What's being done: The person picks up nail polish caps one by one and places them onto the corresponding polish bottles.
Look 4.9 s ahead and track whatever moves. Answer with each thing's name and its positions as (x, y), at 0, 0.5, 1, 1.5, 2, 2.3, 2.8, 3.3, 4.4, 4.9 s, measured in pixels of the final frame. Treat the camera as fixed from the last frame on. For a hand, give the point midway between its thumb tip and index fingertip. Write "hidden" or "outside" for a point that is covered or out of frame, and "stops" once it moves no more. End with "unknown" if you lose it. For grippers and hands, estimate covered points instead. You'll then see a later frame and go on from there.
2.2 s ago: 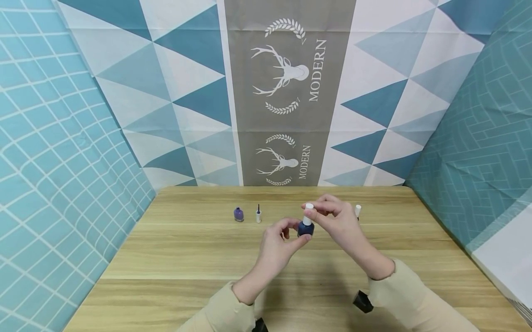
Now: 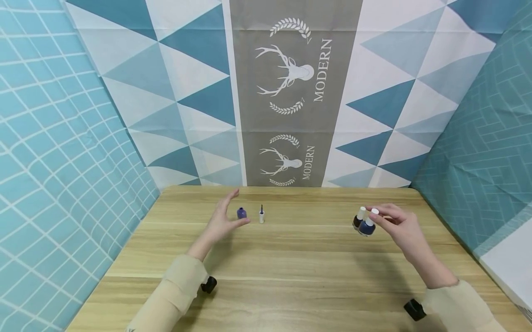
left hand: (238, 206) (237, 207) (235, 211) (235, 213) (236, 215) stops
right hand: (367, 214) (371, 219) (371, 222) (371, 222) (371, 224) (371, 223) (373, 219) (365, 210) (314, 195) (297, 196)

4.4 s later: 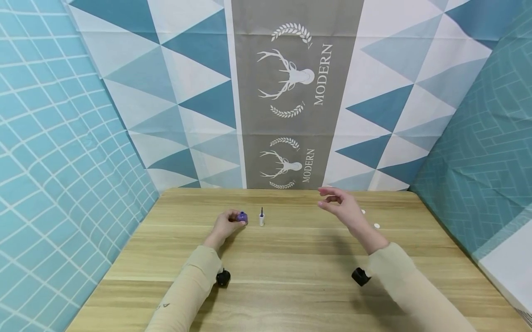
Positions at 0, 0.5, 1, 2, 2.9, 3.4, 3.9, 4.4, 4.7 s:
white cap with purple brush: (262, 219) (262, 219) (262, 219) (262, 219) (262, 219) (262, 219) (264, 219) (274, 214) (282, 210)
right hand: (315, 197) (298, 199) (285, 203) (268, 215) (257, 219) (256, 221) (259, 222) (268, 218) (277, 214)

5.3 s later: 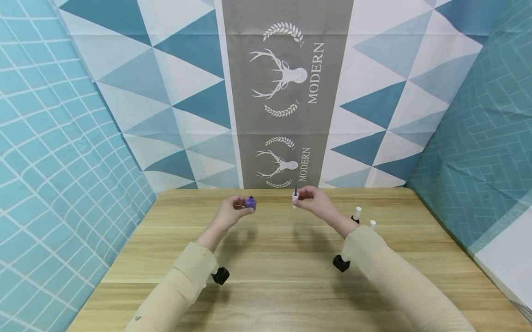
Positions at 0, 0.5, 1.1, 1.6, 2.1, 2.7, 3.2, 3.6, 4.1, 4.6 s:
purple nail polish bottle: (250, 204) (258, 201) (269, 204) (281, 211) (295, 221) (297, 228) (298, 231) stops
white cap with purple brush: (295, 198) (311, 190) (328, 182) (334, 183) (332, 193) (327, 205) (327, 210) (327, 210) (325, 211) (323, 215)
left hand: (246, 207) (254, 204) (266, 207) (279, 214) (292, 224) (295, 231) (297, 234) stops
right hand: (290, 201) (305, 193) (323, 185) (330, 188) (329, 196) (324, 209) (324, 214) (322, 215) (320, 216) (318, 219)

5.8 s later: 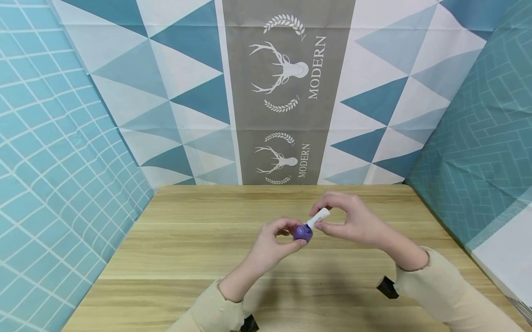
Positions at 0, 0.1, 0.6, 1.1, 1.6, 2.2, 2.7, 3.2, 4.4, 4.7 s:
white cap with purple brush: (318, 218) (317, 219) (314, 221) (313, 220) (311, 216) (310, 214) stops
right hand: (310, 223) (309, 223) (306, 225) (304, 226) (304, 224) (305, 221) (304, 208) (305, 211) (300, 209) (300, 209)

